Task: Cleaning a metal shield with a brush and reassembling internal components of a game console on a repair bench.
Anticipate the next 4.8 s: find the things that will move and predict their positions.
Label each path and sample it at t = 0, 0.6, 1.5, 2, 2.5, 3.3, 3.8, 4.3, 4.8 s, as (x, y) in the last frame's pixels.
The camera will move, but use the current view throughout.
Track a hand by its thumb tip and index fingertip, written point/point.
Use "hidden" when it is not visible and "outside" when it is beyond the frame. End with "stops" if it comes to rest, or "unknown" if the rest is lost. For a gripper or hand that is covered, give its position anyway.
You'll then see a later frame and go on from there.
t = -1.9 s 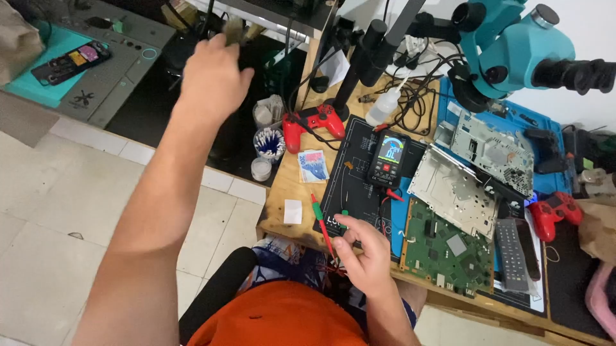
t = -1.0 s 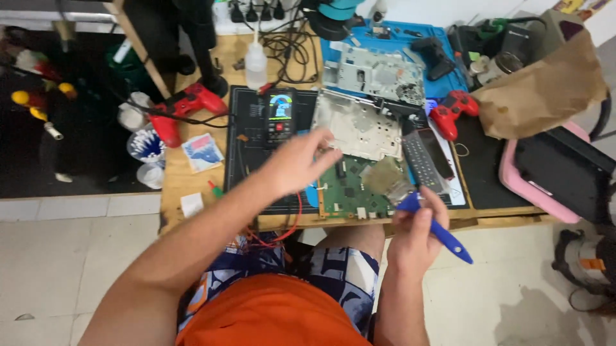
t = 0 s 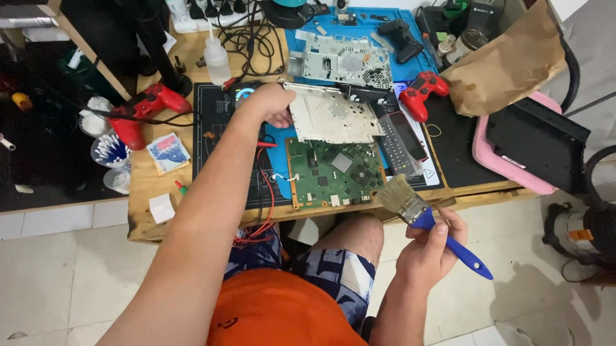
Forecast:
blue-handled paintbrush: (426, 220) (420, 216) (507, 182) (586, 278) (587, 257) (484, 243) (521, 253) (559, 264) (566, 237)
shiny metal shield plate: (332, 114) (314, 121) (440, 196) (477, 196) (485, 220) (542, 208) (519, 181) (514, 175) (515, 187)
left hand: (290, 99)/(290, 119) (277, 105)/(278, 109) (424, 166)/(422, 155) (442, 145)/(437, 150) (461, 177)/(458, 177) (477, 160)/(476, 167) (456, 142)/(457, 149) (449, 140)/(448, 142) (451, 150)/(453, 149)
right hand: (443, 226)/(441, 213) (442, 223)/(437, 224) (525, 182)/(531, 191) (612, 282)/(608, 293) (587, 264)/(591, 260) (488, 253)/(494, 251) (528, 263)/(525, 265) (563, 272)/(567, 272) (578, 242)/(570, 247)

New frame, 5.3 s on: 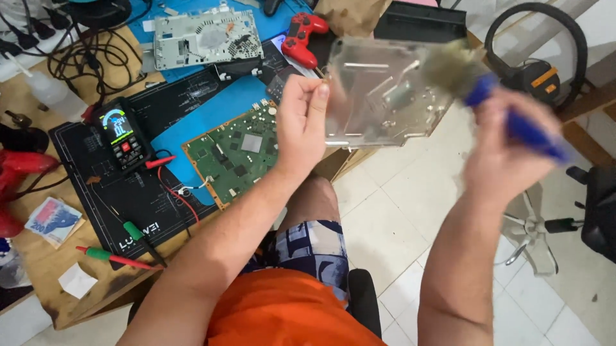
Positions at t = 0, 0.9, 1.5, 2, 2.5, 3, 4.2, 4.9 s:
blue-handled paintbrush: (486, 94) (473, 111) (475, 95) (382, 137) (341, 196) (377, 186) (331, 187) (343, 200)
shiny metal shield plate: (390, 93) (379, 73) (364, 90) (352, 88) (325, 191) (326, 190) (267, 146) (354, 119)
left hand: (322, 87)/(327, 90) (298, 74)/(305, 76) (291, 85)/(296, 89) (263, 82)/(274, 89) (263, 180)/(266, 181) (273, 184)/(279, 185) (184, 154)/(191, 156) (273, 122)/(280, 123)
right hand: (498, 100)/(505, 101) (479, 121)/(486, 118) (481, 102)/(481, 102) (388, 145)/(389, 146) (355, 202)/(356, 201) (390, 188)/(391, 189) (338, 192)/(344, 183) (354, 205)/(358, 195)

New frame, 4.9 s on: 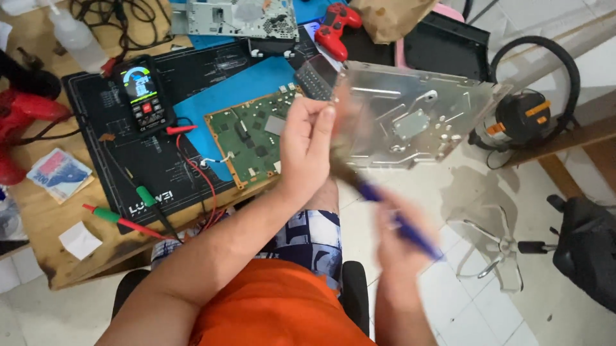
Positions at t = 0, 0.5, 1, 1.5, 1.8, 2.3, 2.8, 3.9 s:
blue-handled paintbrush: (372, 195) (482, 191) (385, 176) (464, 166) (488, 196) (471, 156) (355, 20) (371, 57)
shiny metal shield plate: (409, 117) (401, 119) (384, 136) (376, 149) (337, 102) (311, 72) (208, 36) (103, 88)
left hand: (327, 109)/(331, 110) (317, 108)/(323, 111) (312, 124)/(317, 126) (318, 142)/(319, 140) (252, 93)/(253, 99) (226, 72)/(222, 78) (96, 62)/(98, 56) (4, 132)/(7, 124)
right hand: (378, 202)/(381, 193) (492, 194)/(529, 188) (395, 188)/(401, 175) (480, 179)/(491, 179) (497, 208)/(511, 210) (483, 161)/(486, 167) (353, 33)/(359, 27) (300, 29)/(300, 28)

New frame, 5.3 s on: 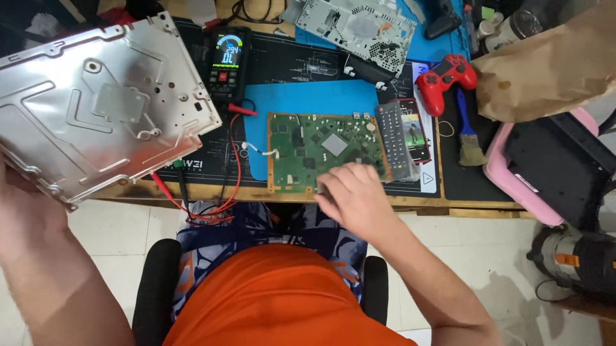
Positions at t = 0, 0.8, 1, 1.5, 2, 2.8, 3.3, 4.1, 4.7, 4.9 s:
shiny metal shield plate: (101, 106) (258, 140) (295, 137) (299, 149) stops
green console motherboard: (325, 154) (383, 121) (400, 111) (447, 84) (384, 84) (380, 123) (408, 51) (394, 39) (382, 38) (372, 43)
left hand: outside/(14, 117) (185, 127)/(185, 125) (229, 126)/(231, 124) (261, 106)/(254, 111) (346, 131)/(362, 86) (340, 155)/(338, 64) (345, 84)/(322, 28) (331, 38)/(321, 18) (323, 33)/(312, 18) (320, 26)/(306, 8)

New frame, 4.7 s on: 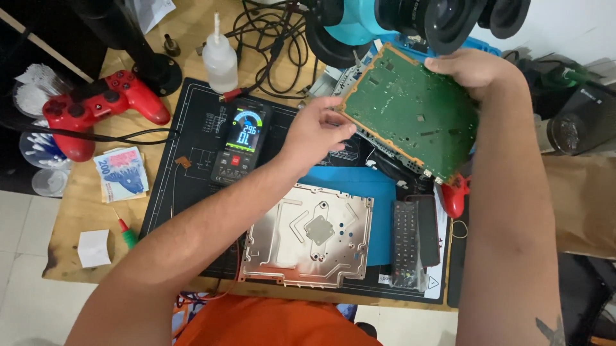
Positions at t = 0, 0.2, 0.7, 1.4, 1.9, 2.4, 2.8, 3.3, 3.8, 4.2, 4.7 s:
green console motherboard: (411, 111) (401, 110) (393, 107) (402, 110) (408, 99) (402, 100) (397, 103) (399, 102) (401, 100) stops
left hand: (353, 128)/(343, 100) (350, 121)/(338, 91) (348, 110)/(341, 82) (353, 103)/(347, 76) (358, 89)/(346, 66) (355, 98)/(342, 69) (348, 105)/(339, 79) (348, 105)/(340, 82) (353, 103)/(336, 91) (361, 135)/(361, 128) (366, 141)/(387, 132)
right hand: (427, 64)/(425, 71) (412, 66)/(428, 77) (405, 67)/(430, 74) (444, 166)/(444, 140) (452, 149)/(456, 119) (437, 156)/(453, 124) (420, 160)/(459, 130) (422, 159)/(452, 129) (431, 154)/(454, 129) (431, 149)/(450, 134) (432, 149)/(451, 133)

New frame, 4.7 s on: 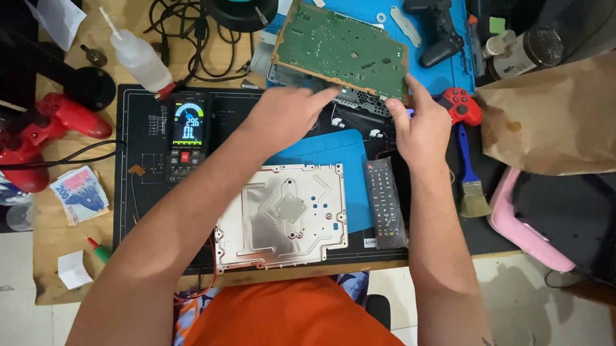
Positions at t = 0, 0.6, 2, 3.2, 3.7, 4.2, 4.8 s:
green console motherboard: (342, 51) (341, 50) (340, 59) (340, 59) (341, 58) (339, 58) (343, 97)
grey perforated console chassis: (351, 96) (351, 96) (269, 61) (267, 62) (267, 62) (267, 60) (262, 107)
left hand: (316, 108)/(336, 92) (317, 110)/(330, 87) (283, 67)/(267, 41) (256, 44)/(256, 70) (251, 59)/(254, 55) (265, 60)/(261, 60) (274, 94)/(265, 91)
right hand: (388, 99)/(408, 77) (387, 100)/(407, 77) (376, 111)/(401, 73) (377, 112)/(403, 75) (378, 112)/(404, 74) (383, 107)/(403, 70) (405, 145)/(426, 98)

